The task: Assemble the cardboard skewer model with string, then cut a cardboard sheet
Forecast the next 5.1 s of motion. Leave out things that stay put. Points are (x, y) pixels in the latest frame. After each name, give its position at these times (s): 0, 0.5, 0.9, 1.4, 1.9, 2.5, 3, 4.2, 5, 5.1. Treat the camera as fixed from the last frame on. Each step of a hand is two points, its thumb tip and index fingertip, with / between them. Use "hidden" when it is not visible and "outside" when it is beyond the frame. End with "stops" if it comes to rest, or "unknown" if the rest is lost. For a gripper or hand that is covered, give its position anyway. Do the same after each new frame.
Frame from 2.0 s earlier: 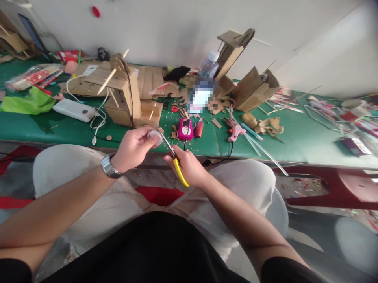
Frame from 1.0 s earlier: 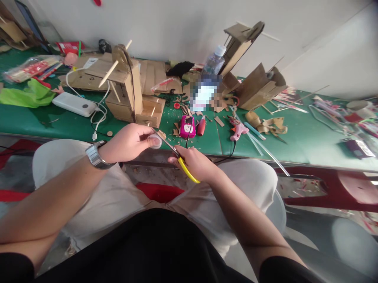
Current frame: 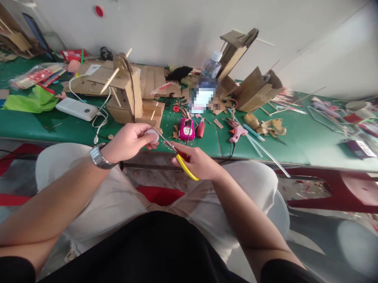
scissors with yellow and red handles: (178, 155) (182, 156) (181, 157) (180, 157) (181, 156) (179, 156) (194, 134) hidden (216, 133) (216, 133)
white bottle cap: (152, 136) (152, 141) (153, 144) (153, 145) (152, 146) (153, 146) (154, 138) (139, 128) (138, 134) (138, 134)
cut cardboard disc: (156, 132) hidden hidden hidden hidden hidden hidden (142, 134) stops
left hand: (161, 135)/(157, 141) (159, 140)/(156, 146) (159, 142)/(159, 143) (158, 145)/(158, 119) (157, 144)/(158, 120) (158, 145)/(157, 120) (161, 137)/(160, 137) (149, 117)/(154, 137) (145, 115)/(160, 141) (146, 119)/(156, 143)
right hand: (171, 160)/(167, 145) (173, 164)/(172, 149) (172, 163)/(172, 153) (171, 163)/(172, 152) (171, 163)/(173, 153) (168, 160)/(177, 159) (191, 141)/(192, 130) (180, 131)/(174, 132) (155, 147)/(159, 144) (156, 147)/(160, 145)

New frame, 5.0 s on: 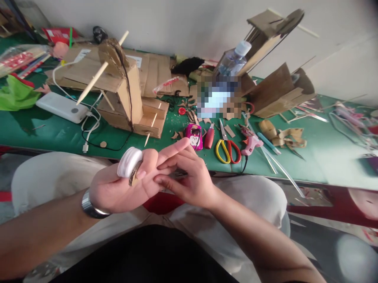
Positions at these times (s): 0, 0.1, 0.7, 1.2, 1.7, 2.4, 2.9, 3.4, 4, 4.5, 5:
white bottle cap: (129, 163) (129, 166) (134, 163) (130, 150) (179, 155) (180, 138) (175, 123) stops
cut cardboard disc: (135, 174) (134, 176) (138, 173) (133, 162) (151, 163) (170, 164) (169, 149) (169, 146) (173, 149) (173, 146) (177, 158)
cardboard model with skewers and string: (121, 94) (121, 94) (121, 94) (121, 94) (121, 94) (121, 94) (121, 94) (121, 94) (124, 103) (125, 103) (125, 107)
left hand: (138, 151)/(160, 175) (138, 162)/(155, 179) (144, 161)/(153, 179) (136, 152)/(134, 170) (186, 147)/(182, 159) (178, 157)/(173, 175) (169, 147)/(173, 157) (145, 137)/(144, 144) (158, 135)/(158, 146) (161, 148)/(155, 158) (160, 150)/(154, 160)
right hand: (153, 180)/(159, 173) (154, 179)/(160, 173) (151, 185)/(156, 175) (151, 196)/(156, 170) (171, 161)/(162, 148) (178, 145)/(173, 132) (174, 148)/(169, 143) (173, 148)/(173, 146) (174, 152)/(172, 150) (178, 147)/(174, 140) (174, 158)/(162, 144)

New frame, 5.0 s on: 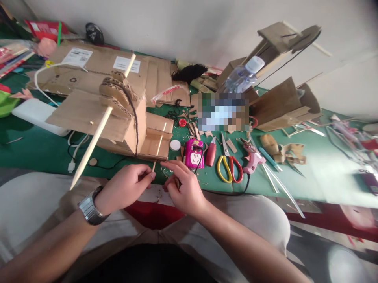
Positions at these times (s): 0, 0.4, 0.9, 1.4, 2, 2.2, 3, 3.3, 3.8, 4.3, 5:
cardboard model with skewers and string: (118, 122) (121, 122) (122, 128) (122, 125) stops
left hand: (157, 172)/(149, 183) (152, 177)/(146, 187) (146, 182)/(140, 192) (149, 177)/(145, 187) (149, 178)/(144, 189) (154, 180)/(149, 176) (151, 186)/(162, 168) (151, 185)/(160, 171) (153, 187)/(163, 167) (158, 184)/(162, 175) (156, 186)/(163, 178)
right hand: (172, 181)/(159, 165) (182, 172)/(167, 165) (171, 147)/(167, 131) (167, 143)/(165, 130) (169, 143)/(164, 132) (170, 142)/(164, 132) (173, 140)/(164, 134) (172, 140)/(164, 134) (172, 140)/(164, 134) (173, 141)/(164, 135) (173, 139)/(168, 131)

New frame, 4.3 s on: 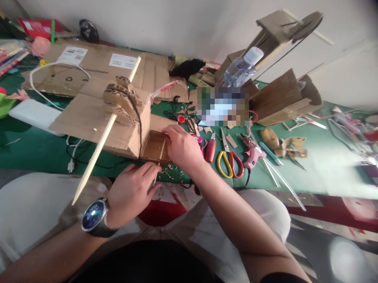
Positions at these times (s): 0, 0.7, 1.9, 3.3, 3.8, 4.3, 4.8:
red utility knife: (210, 149) (210, 149) (210, 149) (212, 145) (206, 180) (192, 187) (184, 188)
left hand: (158, 181)/(161, 172) (156, 183)/(162, 175) (155, 177)/(154, 177) (157, 174)/(160, 176) (161, 168)/(160, 177) (166, 167)/(158, 179) (164, 167)/(158, 178)
right hand: (171, 138)/(163, 132) (171, 135)/(166, 128) (185, 177)/(170, 177) (208, 145)/(213, 142) (199, 184)/(191, 169) (183, 188)/(177, 176) (178, 189)/(173, 178)

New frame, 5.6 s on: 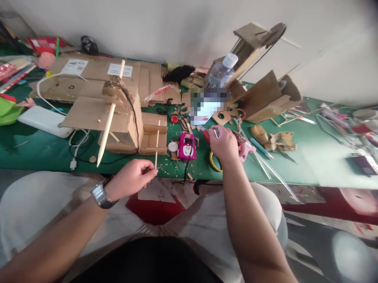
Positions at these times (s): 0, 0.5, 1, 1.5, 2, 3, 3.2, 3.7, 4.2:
scissors with yellow and red handles: (215, 160) (219, 151) (244, 146) (192, 193) (186, 177) (183, 179) (183, 179) (183, 183) (185, 179)
left hand: (159, 170)/(152, 178) (154, 170)/(147, 179) (148, 163)/(151, 168) (148, 151)/(155, 158) (155, 160)/(154, 169) (157, 162)/(155, 170) stops
right hand: (212, 130)/(212, 129) (215, 155)/(224, 143) (239, 150)/(233, 147) (192, 205)/(181, 198) (186, 183)/(179, 184) (181, 184)/(175, 185) (181, 184)/(175, 185) (182, 189)/(175, 189) (183, 184)/(176, 184)

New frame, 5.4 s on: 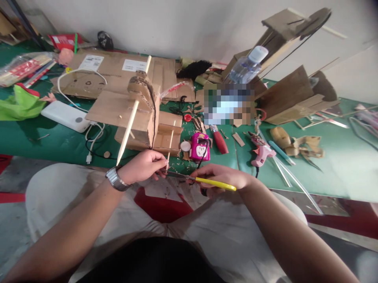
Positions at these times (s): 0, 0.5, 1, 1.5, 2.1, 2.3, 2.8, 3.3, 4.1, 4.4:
scissors with yellow and red handles: (198, 180) (198, 181) (197, 182) (197, 182) (198, 182) (198, 182) (210, 187) (251, 154) (248, 150) (248, 150)
left hand: (171, 162)/(167, 169) (170, 162)/(167, 170) (170, 161)/(167, 170) (170, 162)/(167, 169) (170, 152)/(167, 166) (169, 150)/(167, 165) (159, 159)/(156, 169) (159, 172)/(162, 168) (165, 170)/(165, 175) (163, 170)/(159, 176)
right hand: (197, 185)/(188, 185) (196, 185)/(187, 185) (196, 186)/(187, 185) (196, 186)/(186, 185) (197, 185)/(186, 186) (197, 185)/(186, 186) (210, 191)/(196, 187) (243, 154)/(244, 146) (239, 152)/(226, 146) (185, 171)/(185, 168)

